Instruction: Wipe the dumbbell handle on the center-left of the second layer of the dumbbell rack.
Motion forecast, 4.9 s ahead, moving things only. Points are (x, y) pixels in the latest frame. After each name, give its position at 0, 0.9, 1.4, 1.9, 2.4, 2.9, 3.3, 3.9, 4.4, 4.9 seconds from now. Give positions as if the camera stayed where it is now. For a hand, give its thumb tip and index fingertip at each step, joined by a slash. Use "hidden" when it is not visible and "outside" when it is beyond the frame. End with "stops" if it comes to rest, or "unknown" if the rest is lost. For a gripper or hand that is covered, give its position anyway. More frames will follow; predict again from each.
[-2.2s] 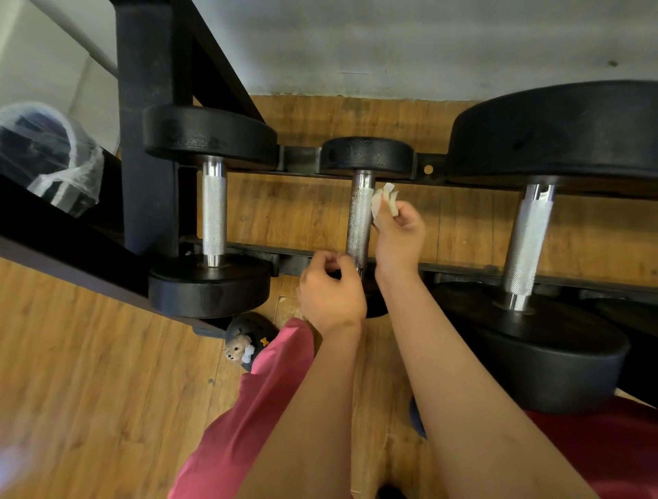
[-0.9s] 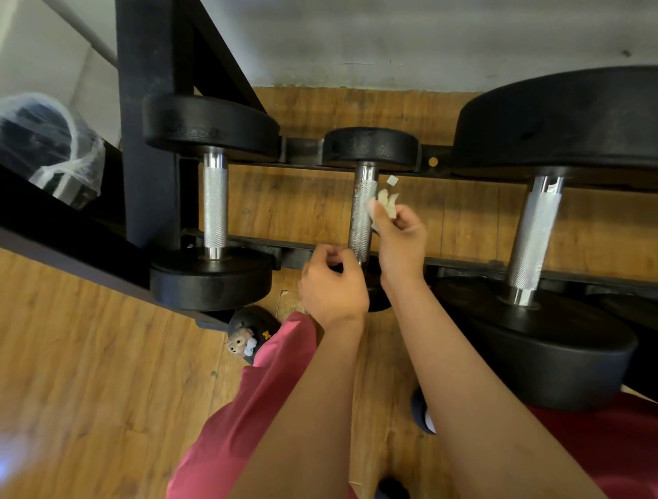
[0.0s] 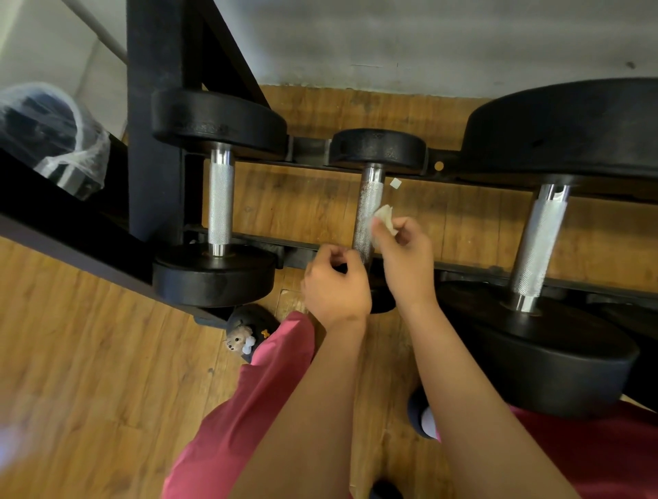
crumpled white wipe: (383, 218) (385, 234) (370, 231) (366, 223) (369, 220) (370, 228) (368, 239) (365, 257) (373, 254) (379, 208)
left hand: (346, 250)/(351, 255) (345, 251)/(351, 256) (346, 249)/(352, 256) (346, 250)/(352, 255) (346, 250)/(352, 255) (338, 241)/(350, 259) (325, 248)/(339, 257) stops
right hand: (377, 219)/(375, 230) (396, 222)/(381, 221) (366, 242)/(381, 211) (371, 217)/(371, 228) (366, 214)/(371, 208) (368, 226)/(376, 225) (358, 249)/(366, 245) (353, 268)/(369, 270) (366, 263)/(369, 265) (373, 212)/(377, 211)

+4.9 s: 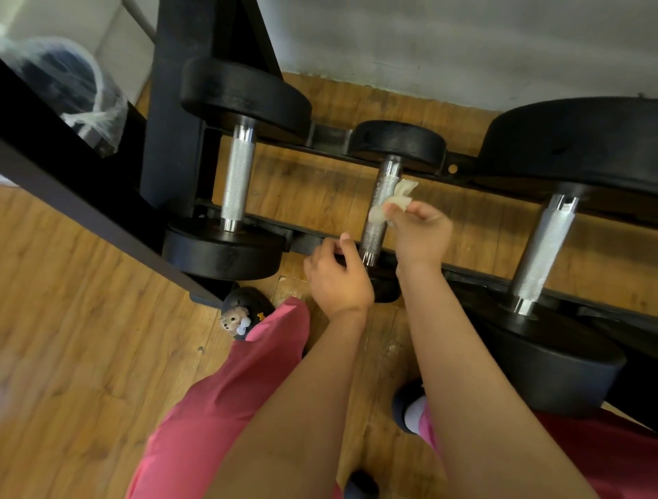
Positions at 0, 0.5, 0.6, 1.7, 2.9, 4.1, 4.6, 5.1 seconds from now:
crumpled white wipe: (394, 201) (388, 243) (395, 243) (356, 191) (371, 181) (386, 172) (376, 175) (373, 178)
left hand: (340, 236)/(352, 249) (347, 239)/(339, 237) (356, 237)/(345, 224) (348, 198)/(343, 194) (365, 174)/(373, 178) (397, 168)/(394, 174) (382, 167)/(386, 169) (377, 171)/(378, 172)
right hand: (387, 204)/(391, 204) (387, 248)/(386, 250) (395, 247)/(392, 241) (361, 273)/(364, 265) (528, 307)/(523, 316) (529, 310)/(521, 320) stops

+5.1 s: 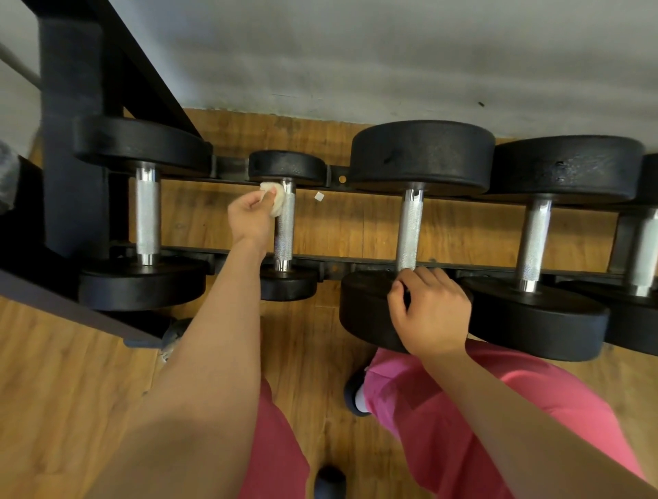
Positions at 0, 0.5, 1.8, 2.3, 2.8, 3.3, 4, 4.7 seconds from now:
crumpled white wipe: (273, 197) (276, 204) (278, 207) (276, 205) (273, 210) (275, 208) (270, 215) (273, 234)
left hand: (275, 190)/(277, 191) (277, 199)/(280, 198) (280, 204)/(283, 193) (274, 202)/(274, 196) (280, 217)/(282, 209) (280, 211)/(278, 208) (276, 219)/(274, 215) (278, 240)/(276, 237)

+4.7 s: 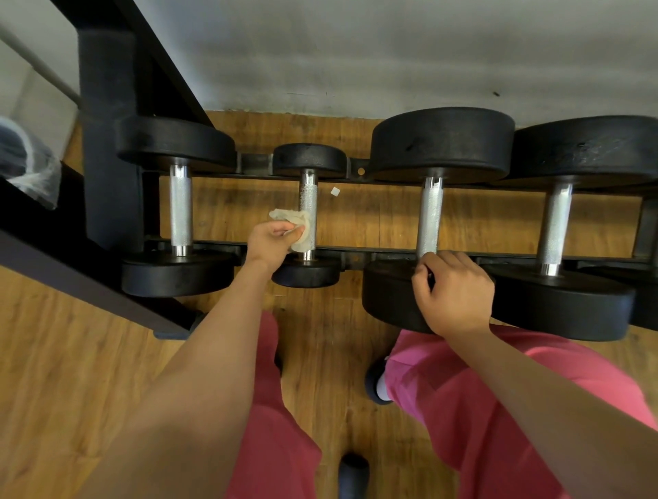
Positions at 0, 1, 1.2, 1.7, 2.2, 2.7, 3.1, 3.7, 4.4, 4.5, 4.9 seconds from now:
crumpled white wipe: (296, 225) (289, 236) (290, 237) (299, 247) (302, 247) (300, 247) (304, 249) (298, 238) (379, 158) (395, 141) (446, 157)
left hand: (302, 230)/(300, 228) (296, 248)/(288, 249) (294, 248)/(270, 209) (293, 248)/(290, 250) (305, 250)/(296, 250) (300, 250)/(296, 248) (309, 254)/(302, 256) (300, 239)/(292, 236) (370, 161)/(374, 154) (386, 143)/(386, 127) (416, 171)/(435, 123)
right hand: (427, 263)/(427, 271) (426, 263)/(428, 272) (427, 263)/(428, 272) (426, 262)/(428, 272) (427, 263)/(427, 271) (426, 263)/(426, 271) (427, 263)/(427, 271) (426, 263)/(426, 271) (431, 260)/(423, 269) (459, 262)/(448, 266) (480, 264)/(452, 271)

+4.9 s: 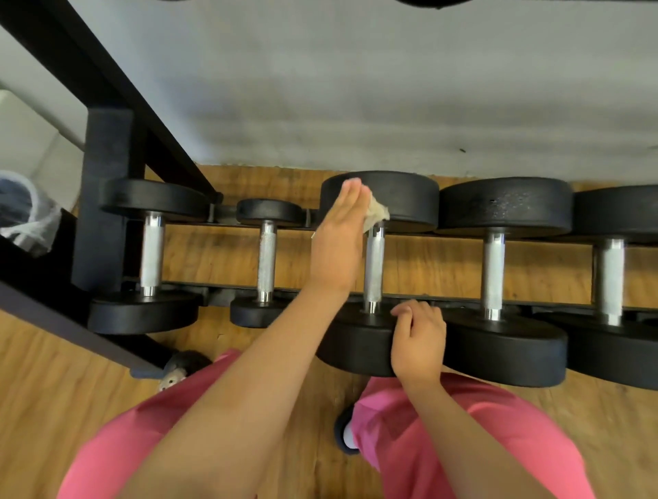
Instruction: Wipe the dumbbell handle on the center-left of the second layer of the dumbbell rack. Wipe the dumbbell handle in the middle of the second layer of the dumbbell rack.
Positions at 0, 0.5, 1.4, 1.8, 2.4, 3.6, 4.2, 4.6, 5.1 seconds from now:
crumpled white wipe: (374, 212) (384, 233) (356, 378) (439, 347) (385, 303) (383, 303) (388, 294) (389, 286) (384, 289)
left hand: (350, 224)/(361, 184) (366, 237)/(377, 209) (339, 380)/(357, 374) (327, 344)/(342, 339) (351, 290)/(354, 289) (362, 293)/(361, 291) (351, 288)/(353, 291) (351, 293)/(354, 298) (352, 294)/(355, 303)
right hand: (410, 308)/(391, 315) (420, 303)/(401, 309) (339, 411)/(349, 379) (430, 359)/(429, 357) (386, 303)/(385, 300) (372, 306)/(375, 302) (373, 292)/(379, 287) (375, 287)/(380, 279) (381, 291)/(380, 288)

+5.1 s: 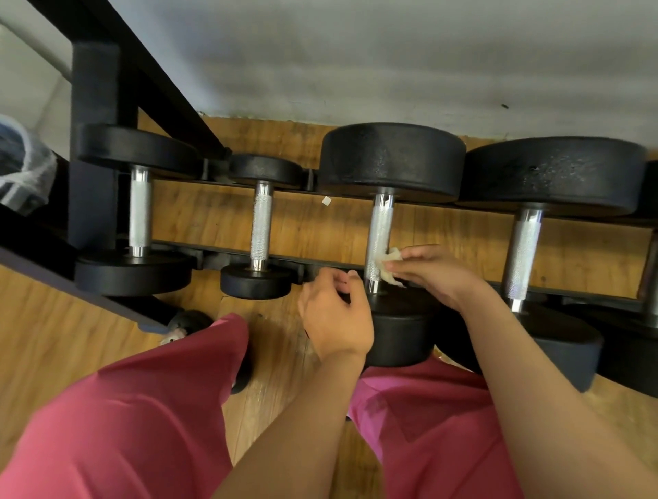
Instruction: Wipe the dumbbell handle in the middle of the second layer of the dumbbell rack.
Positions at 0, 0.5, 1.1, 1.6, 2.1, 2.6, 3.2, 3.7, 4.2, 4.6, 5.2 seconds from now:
crumpled white wipe: (389, 266) (392, 251) (395, 251) (395, 246) (392, 237) (394, 229) (399, 224) (401, 211) (397, 208) (385, 210) (379, 206)
right hand: (384, 268)/(384, 265) (386, 255)/(381, 243) (389, 253)/(387, 247) (384, 256)/(385, 247) (384, 242)/(383, 232) (383, 233)/(383, 223) (389, 223)/(389, 224) (389, 218)/(390, 205) (387, 206)/(384, 203) (380, 207)/(378, 205) (376, 205)/(374, 202)

